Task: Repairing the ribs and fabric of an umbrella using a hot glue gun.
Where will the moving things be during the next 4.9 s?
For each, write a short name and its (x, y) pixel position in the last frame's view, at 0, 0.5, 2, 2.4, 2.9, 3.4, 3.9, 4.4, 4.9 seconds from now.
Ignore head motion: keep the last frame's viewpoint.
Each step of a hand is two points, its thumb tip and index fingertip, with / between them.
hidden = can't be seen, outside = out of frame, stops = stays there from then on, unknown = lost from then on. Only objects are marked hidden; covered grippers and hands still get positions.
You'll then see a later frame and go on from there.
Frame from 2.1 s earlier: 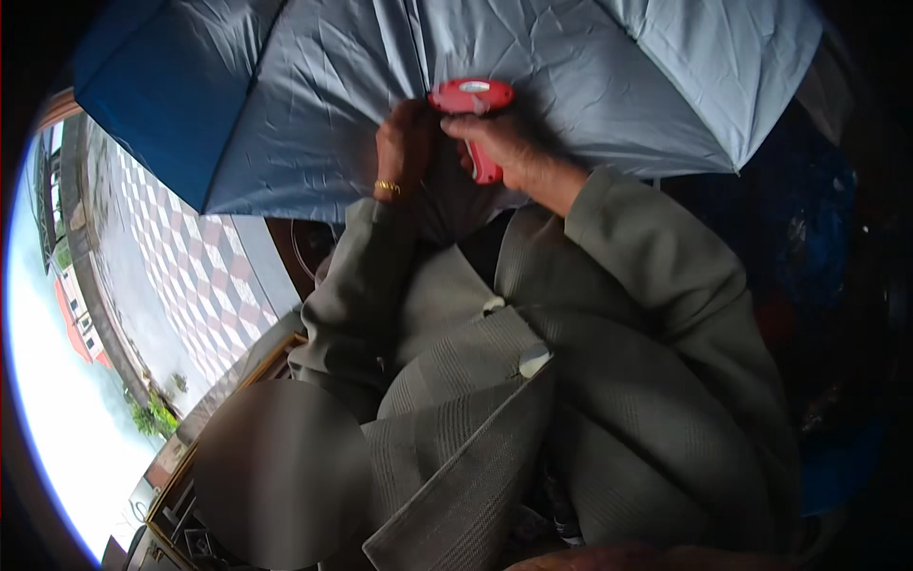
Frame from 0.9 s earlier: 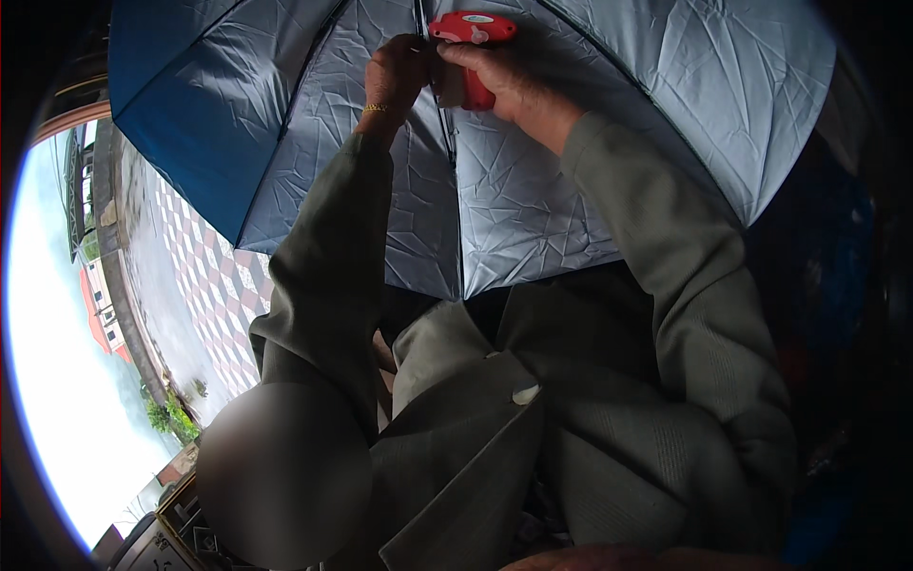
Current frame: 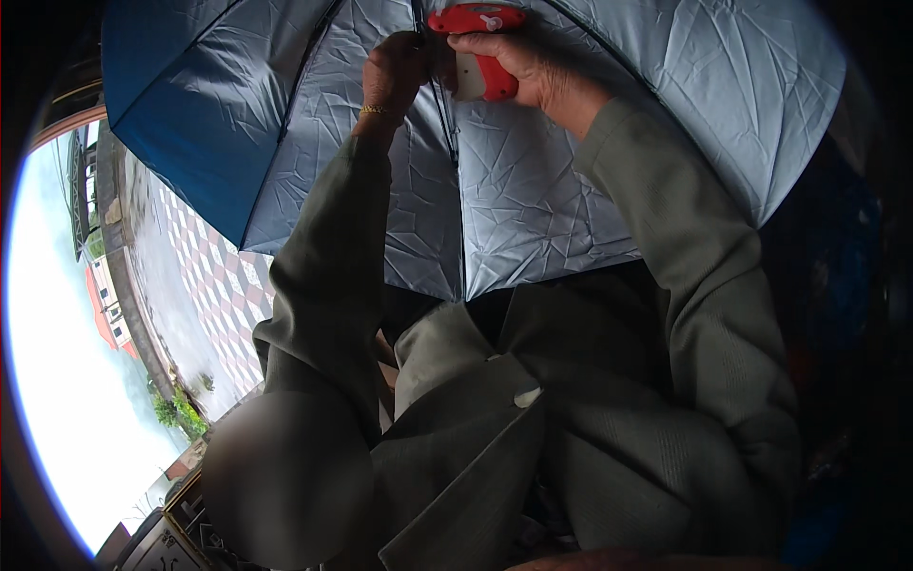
red and white tagging gun: (481, 43) (484, 42) (483, 39) (486, 37) (483, 38) (472, 30) (503, 63) (586, 227) (628, 108)
blue umbrella with silver lining: (449, 93) (453, 93) (451, 98) (454, 94) (455, 99) (456, 102) (454, 83) (464, 79) (435, 63)
left hand: (429, 45)/(426, 43) (429, 43)/(426, 46) (425, 42)/(427, 44) (427, 44)/(426, 44) (427, 43)/(429, 49) (429, 42)/(434, 45) (435, 46)/(425, 41) (292, 118)/(288, 115) (306, 121)/(298, 123)
right hand: (453, 43)/(446, 38) (454, 41)/(440, 39) (452, 44)/(448, 34) (452, 37)/(441, 33) (448, 44)/(441, 42) (438, 44)/(437, 38) (488, 62)/(484, 64) (580, 223)/(571, 232) (606, 105)/(596, 86)

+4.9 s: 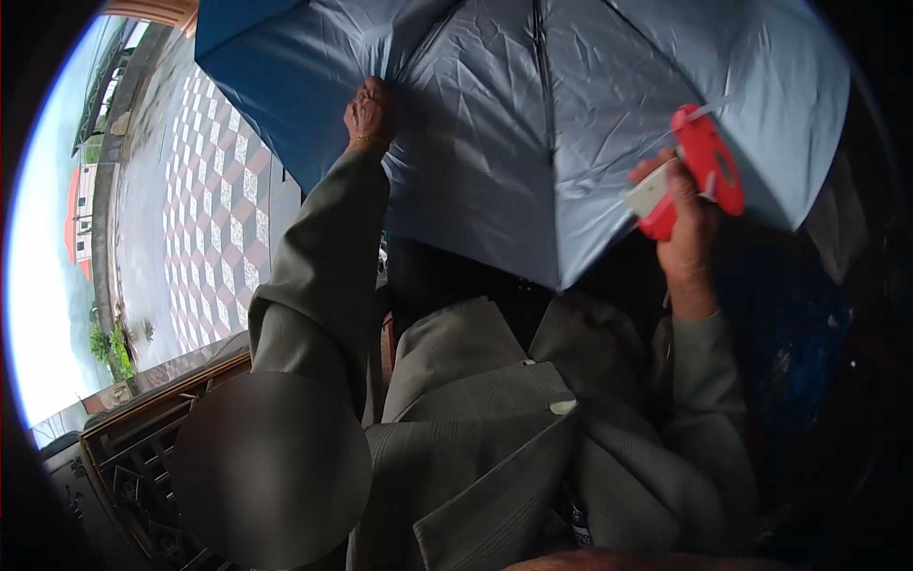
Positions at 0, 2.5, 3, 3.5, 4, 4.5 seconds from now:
red and white tagging gun: (688, 174) (570, 83) (563, 53) stops
right hand: (678, 166)/(669, 153) (562, 78)/(567, 79) (573, 91)/(558, 100) (539, 275)/(495, 290) (490, 268)/(458, 275) (533, 341)/(513, 339)

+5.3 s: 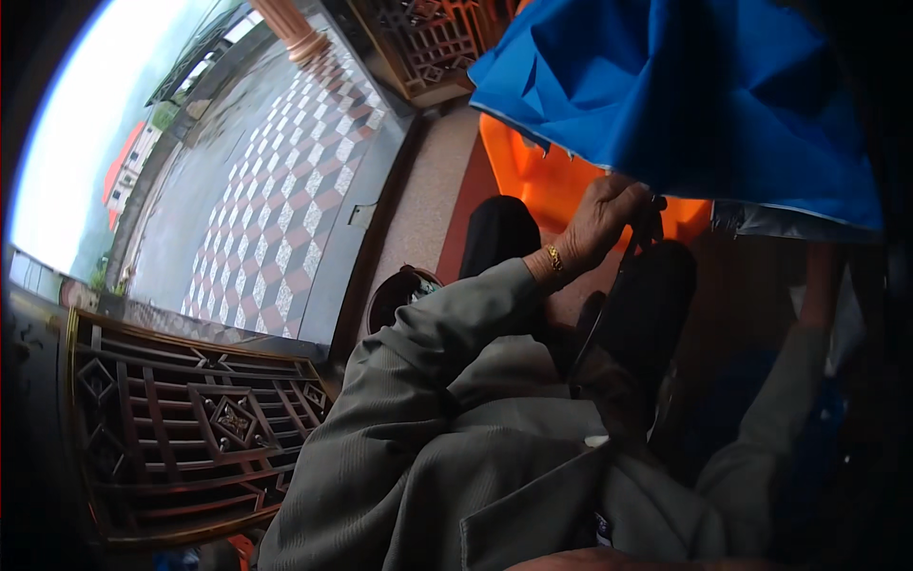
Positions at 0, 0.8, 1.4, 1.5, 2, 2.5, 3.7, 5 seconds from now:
blue umbrella with silver lining: (678, 107) (641, 177) (605, 271) (720, 271) (752, 340) hidden hidden hidden
blue umbrella with silver lining: hidden hidden hidden hidden hidden hidden (708, 447) (673, 222)
left hand: (646, 185)/(657, 206) (553, 204)/(556, 202) (531, 137)/(534, 142) (535, 153)/(537, 157) (505, 190)/(507, 189) (500, 184)/(496, 180) (524, 218)/(521, 218) (653, 272)/(658, 268)
right hand: (825, 225)/(820, 205) (619, 193)/(592, 188) (647, 211)/(627, 206) (672, 219)/(656, 215) (791, 271)/(783, 267) (723, 286)/(714, 281) (688, 422)/(684, 429) (742, 144)/(729, 103)

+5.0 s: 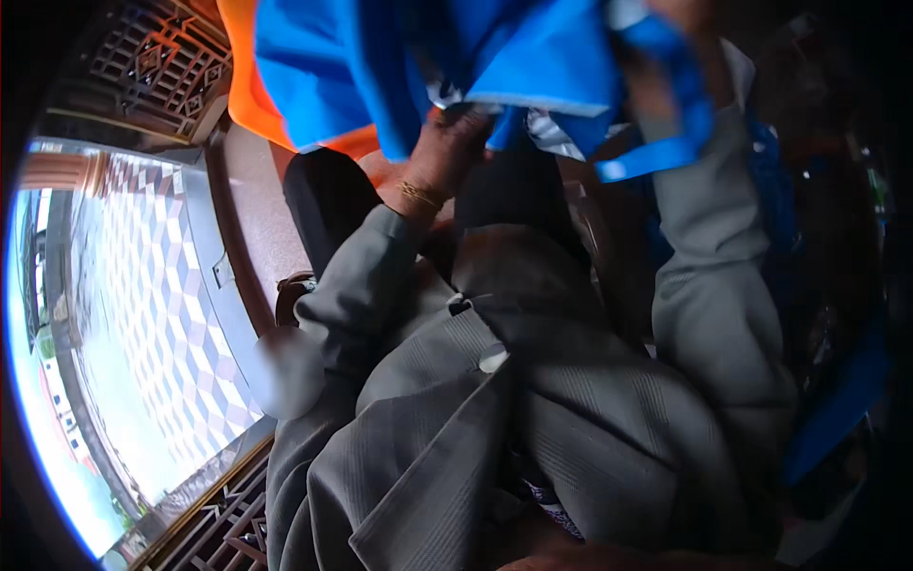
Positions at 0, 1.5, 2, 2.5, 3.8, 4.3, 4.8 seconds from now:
blue umbrella with silver lining: (449, 64) (313, 84) (290, 109) (221, 90) outside hidden hidden
left hand: (482, 127)/(487, 119) (421, 128)/(438, 131) (410, 136)/(413, 125) (270, 93)/(294, 86) outside unknown
right hand: outside (428, 205)/(416, 200) (427, 173)/(422, 202) (353, 158)/(358, 180) (434, 196)/(425, 227) (433, 184)/(416, 219) (424, 190)/(404, 220)

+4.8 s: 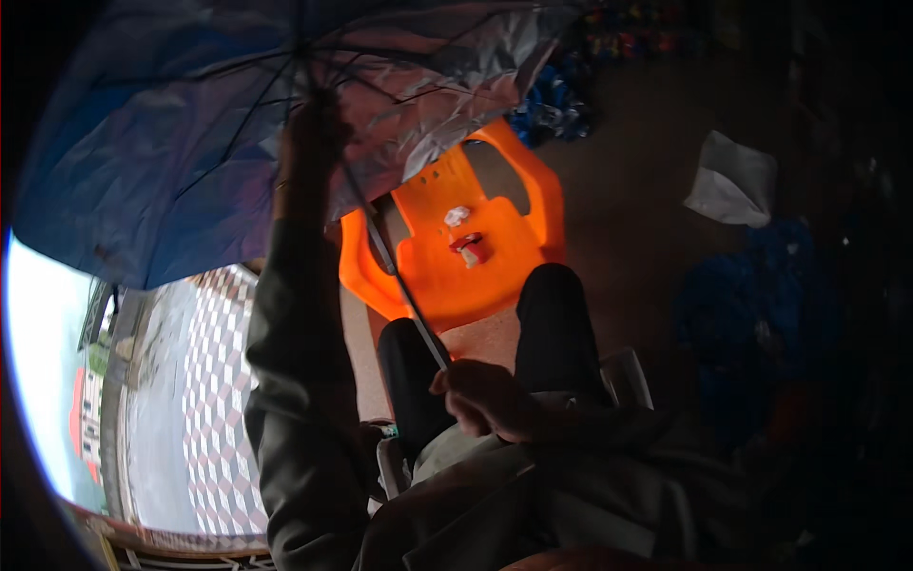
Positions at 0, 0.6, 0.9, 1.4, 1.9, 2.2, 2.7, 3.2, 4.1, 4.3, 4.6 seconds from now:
blue umbrella with silver lining: (278, 100) (330, 70) (355, 75) (321, 118) (329, 97) (353, 82) (348, 134) (381, 162) (254, 140) (241, 168) (247, 178)
left hand: (335, 106)/(339, 104) (290, 131)/(311, 132) (283, 135)/(308, 135) (266, 152)/(283, 153) (269, 154)/(290, 154) (270, 155)/(293, 158) (293, 145)/(316, 143) (297, 128)/(328, 128) (318, 93)/(335, 97) (288, 106)/(307, 105) (294, 116)/(312, 112)
right hand: (457, 365)/(445, 384) (667, 85)/(683, 77) (656, 94)/(654, 99) (678, 97)/(668, 104) (657, 67)/(647, 58) (666, 59)/(662, 63) (673, 95)/(673, 101) (611, 162)/(613, 166) (462, 309)/(437, 321) (444, 338)/(425, 346) (443, 357)/(426, 359)

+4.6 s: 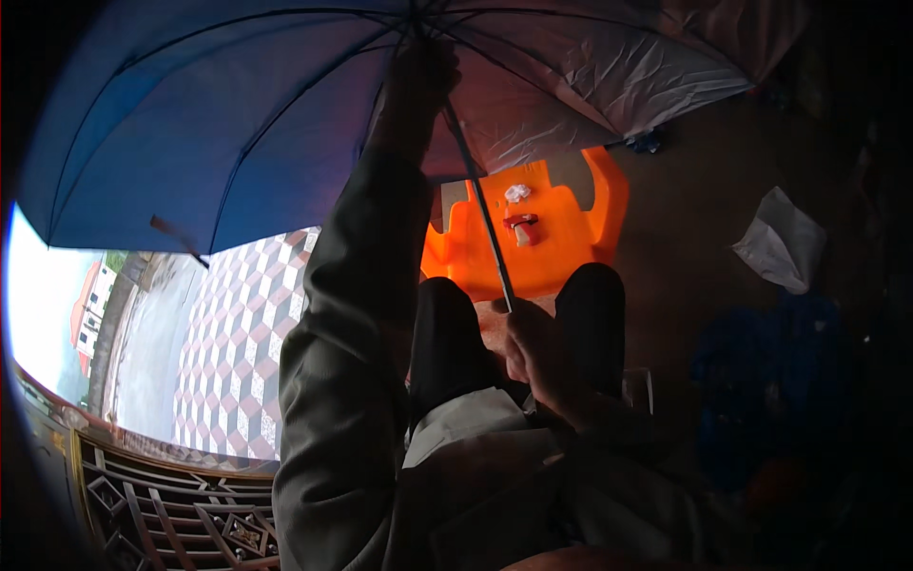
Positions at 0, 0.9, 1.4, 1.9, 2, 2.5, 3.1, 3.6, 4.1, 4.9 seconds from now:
blue umbrella with silver lining: (378, 86) (472, 116) (515, 236) (507, 238) (512, 240) (486, 262) (494, 240) (483, 247) (497, 252) (500, 252)
left hand: (435, 47)/(451, 50) (405, 39)/(403, 40) (488, 199)/(490, 213) (500, 294)/(494, 289) (502, 291)/(496, 288) (489, 304)/(481, 301) (493, 303)/(483, 300) (490, 304)/(482, 301) (479, 304)/(471, 303) (480, 167)/(466, 158)
right hand: (515, 315)/(495, 312) (559, 273)/(560, 267) (521, 360)/(516, 370) (514, 369)/(515, 371) (512, 367)/(513, 371) (516, 370)/(517, 386) (569, 268)/(573, 264) (593, 255)/(599, 260) (692, 340)/(692, 338) (641, 375)/(639, 375)

